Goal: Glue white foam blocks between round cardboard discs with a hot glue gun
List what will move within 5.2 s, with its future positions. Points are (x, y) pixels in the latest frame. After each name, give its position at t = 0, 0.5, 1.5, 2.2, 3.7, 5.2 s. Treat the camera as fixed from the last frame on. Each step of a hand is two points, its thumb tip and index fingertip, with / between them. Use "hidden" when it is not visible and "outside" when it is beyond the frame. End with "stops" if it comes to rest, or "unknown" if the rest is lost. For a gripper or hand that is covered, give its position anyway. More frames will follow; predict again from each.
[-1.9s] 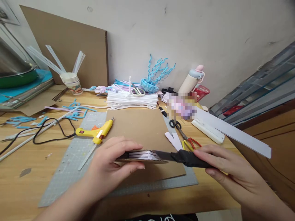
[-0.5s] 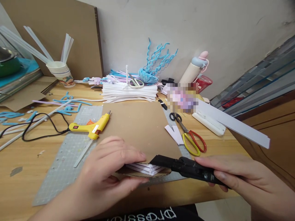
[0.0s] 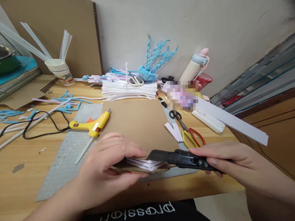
round cardboard disc stack with white foam: (142, 165) (144, 169) (137, 139) (145, 142) (136, 158) (138, 154)
black utility knife: (188, 160) (184, 163) (182, 149) (193, 170) (167, 151) (167, 150)
left hand: (147, 171)/(146, 157) (147, 174)/(145, 164) (144, 150)/(144, 150) (160, 142)/(160, 124) (144, 152)/(152, 143) (144, 153)/(152, 143)
right hand: (204, 162)/(190, 151) (200, 161)/(186, 153) (187, 155)/(178, 143) (185, 161)/(181, 154) (177, 164)/(162, 148) (178, 169)/(162, 146)

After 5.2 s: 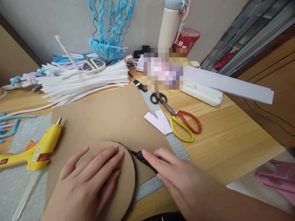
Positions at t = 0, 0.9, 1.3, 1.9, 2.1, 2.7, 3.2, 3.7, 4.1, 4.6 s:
round cardboard disc stack with white foam: (102, 183) (102, 184) (103, 182) (101, 182) (101, 184) (102, 184) (102, 188) (94, 213) (85, 175) (53, 188)
black utility knife: (147, 160) (143, 158) (148, 159) (159, 156) (169, 142) (174, 142) (150, 111) stops
left hand: (115, 175)/(125, 155) (116, 175)/(125, 154) (115, 174)/(125, 154) (96, 166)/(87, 145) (98, 175)/(84, 150) (96, 172)/(83, 151) (96, 203)/(76, 160) (95, 218)/(58, 189) (64, 194)/(71, 167) outside/(33, 163)
right hand: (167, 181)/(142, 153) (175, 194)/(140, 153) (174, 188)/(143, 152) (172, 167)/(154, 147) (174, 147)/(162, 128) (169, 141)/(165, 136) (138, 134)/(134, 116) (104, 202)/(112, 172) (115, 164)/(110, 130) (128, 123)/(138, 92)

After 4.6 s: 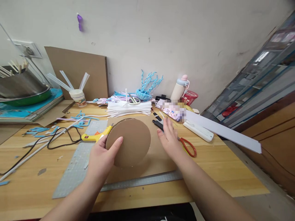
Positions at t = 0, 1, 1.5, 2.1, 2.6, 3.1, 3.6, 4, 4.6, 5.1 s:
round cardboard disc stack with white foam: (129, 142) (139, 142) (138, 136) (155, 121) (161, 117) (159, 121) (156, 122) stops
yellow hot glue gun: (99, 136) (99, 136) (99, 136) (99, 136) (99, 136) (91, 140) (81, 146) (85, 150) (101, 143) (101, 143)
long white pipe cleaner: (44, 145) (44, 145) (44, 145) (44, 145) (44, 145) (44, 145) (44, 145) (44, 145) (57, 147) (84, 114)
left hand: (123, 137)/(120, 134) (134, 145)/(130, 140) (131, 138)/(128, 133) (156, 164)/(146, 141) (141, 147)/(138, 131) unknown
right hand: (155, 130)/(160, 119) (145, 146)/(146, 137) (145, 143)/(147, 132) (162, 124)/(164, 119) (166, 121)/(169, 116) (163, 123)/(167, 117) (160, 124)/(164, 119) stops

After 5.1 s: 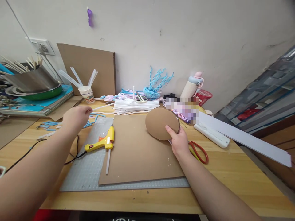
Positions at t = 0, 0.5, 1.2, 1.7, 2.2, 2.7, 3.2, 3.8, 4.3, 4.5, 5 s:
round cardboard disc stack with white foam: (162, 124) (169, 121) (167, 123) (166, 124) (165, 124) (165, 124) (164, 125) stops
long white pipe cleaner: (91, 110) (130, 110) (133, 112) stops
pale pipe cleaner length: hidden (57, 132) (73, 124) (80, 120) (87, 116) (85, 114) (83, 112) stops
short white pipe cleaner piece: hidden hidden hidden hidden (60, 132) hidden hidden hidden hidden (84, 123) (84, 123)
small blue pipe cleaner flower: hidden hidden hidden hidden hidden hidden hidden (96, 112) (123, 128) (124, 121) (119, 114)
left hand: (94, 112)/(91, 111) (138, 113)/(136, 110) (77, 131)/(71, 131) (99, 114)/(97, 111) (87, 116)/(84, 113) (90, 114)/(87, 112) unknown
right hand: (167, 126)/(171, 120) (173, 123)/(177, 120) (171, 124)/(175, 121) (170, 124)/(174, 121) (169, 124)/(173, 121) (169, 125)/(173, 121) (169, 125)/(173, 121) stops

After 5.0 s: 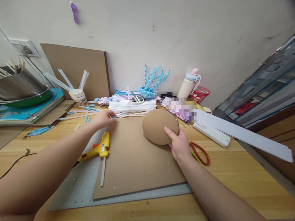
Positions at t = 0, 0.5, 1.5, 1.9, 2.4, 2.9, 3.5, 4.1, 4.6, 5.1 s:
round cardboard disc stack with white foam: (160, 127) (162, 123) (155, 131) (146, 139) (152, 135) (144, 143) (144, 153) (140, 149) (139, 142) (142, 136)
yellow hot glue gun: (100, 149) (100, 149) (100, 148) (100, 148) (80, 145) stops
left hand: (116, 120)/(113, 118) (149, 163)/(147, 141) unknown
right hand: (165, 127)/(169, 121) (165, 127)/(168, 118) (163, 131)/(162, 124) (153, 145)/(154, 132) (158, 132)/(154, 130) (164, 129)/(155, 133) (162, 154)/(160, 153) (176, 124)/(174, 137) (150, 142)/(148, 136) (153, 137)/(148, 135)

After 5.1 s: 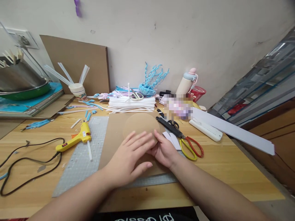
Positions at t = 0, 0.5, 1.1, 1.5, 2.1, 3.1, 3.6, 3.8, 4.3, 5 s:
round cardboard disc stack with white foam: (142, 130) (139, 137) (145, 134) (144, 137) (149, 144) (144, 140) (143, 140) (142, 141) (140, 141) (143, 135)
left hand: (152, 170)/(160, 153) (131, 133)/(124, 123) (139, 145)/(133, 125) (137, 145)/(130, 123) (137, 153)/(148, 136) (129, 143)/(131, 125) (134, 143)/(134, 130) (134, 143)/(128, 124) unknown
right hand: (153, 131)/(148, 129) (151, 134)/(148, 130) (149, 139)/(153, 128) (151, 141)/(156, 125) (150, 151)/(148, 135) (150, 147)/(148, 135) (147, 150)/(146, 136) (146, 152)/(143, 136) (143, 152)/(141, 138) (151, 138)/(144, 136)

